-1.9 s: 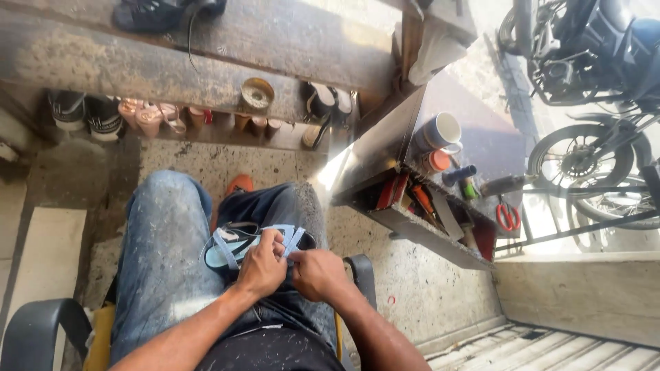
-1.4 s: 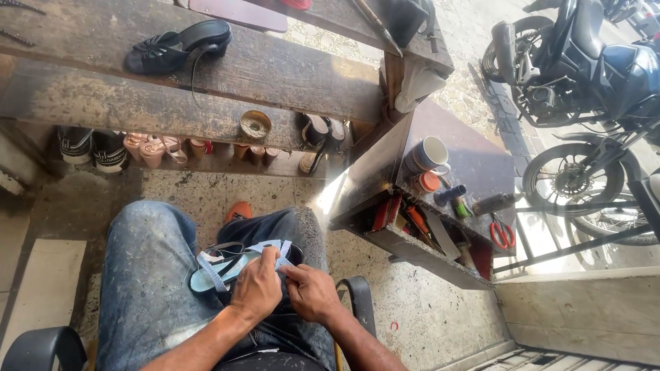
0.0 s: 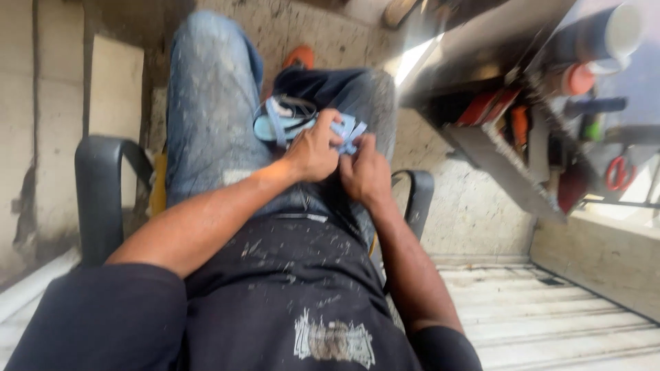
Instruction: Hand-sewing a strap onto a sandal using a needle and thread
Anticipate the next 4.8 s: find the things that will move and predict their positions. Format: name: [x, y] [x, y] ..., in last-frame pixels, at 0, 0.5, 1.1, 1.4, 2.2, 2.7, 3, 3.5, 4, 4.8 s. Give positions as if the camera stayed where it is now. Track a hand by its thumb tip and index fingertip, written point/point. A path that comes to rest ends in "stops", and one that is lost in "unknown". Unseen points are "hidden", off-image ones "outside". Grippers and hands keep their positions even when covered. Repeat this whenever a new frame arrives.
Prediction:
dark-handled sewing awl: hidden hidden hidden hidden hidden hidden [399, 176] [374, 142] [372, 143] [416, 150]
thin white thread: hidden [290, 114] [284, 115] [285, 115] [289, 116] [292, 116] [288, 106] [301, 119] [281, 121] [244, 124]
left hand: [330, 148]/[339, 121] [317, 150]/[341, 117] [328, 153]/[331, 112] [327, 151]/[331, 116] [326, 155]/[339, 112] [318, 148]/[327, 131] [304, 133]/[311, 124] [286, 127]/[284, 104] [294, 121]/[304, 118] [224, 116]/[230, 128]
right hand: [346, 156]/[358, 145] [343, 159]/[348, 153] [342, 166]/[339, 157] [343, 167]/[339, 155] [343, 169]/[340, 160] [370, 175]/[366, 153] [392, 185]/[398, 178] [363, 146]/[371, 143] [357, 150]/[367, 145] [400, 151]/[409, 149]

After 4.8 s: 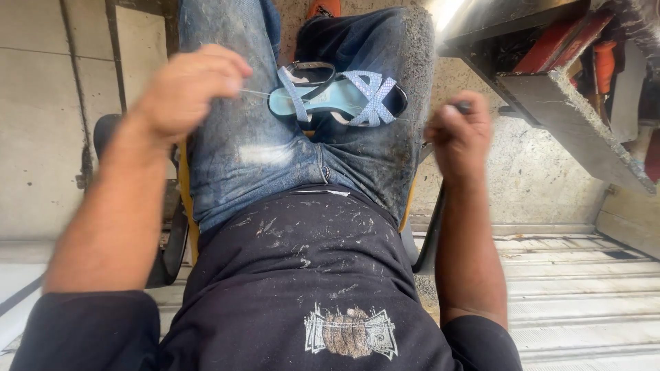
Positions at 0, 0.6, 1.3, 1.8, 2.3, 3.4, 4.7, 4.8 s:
dark-handled sewing awl: [461, 107] [392, 126] [417, 106] [414, 103] [409, 103] [451, 111] [440, 112] [415, 116]
thin white thread: [258, 93] [219, 85] [245, 86] [365, 89] [362, 92] hidden [365, 95] [366, 100]
left hand: [235, 86]/[243, 100] [293, 101]/[311, 82] [354, 108]/[339, 127] [352, 74]/[340, 97] [344, 76]/[329, 95] [438, 9]/[438, 27] [356, 115]/[360, 94] [362, 119]/[361, 94]
right hand: [441, 110]/[452, 106] [379, 127]/[384, 112] [399, 116]/[399, 118] [397, 114]/[399, 116] [390, 114]/[393, 116] [443, 121]/[449, 107] [435, 119]/[442, 114] [415, 121]/[415, 113]

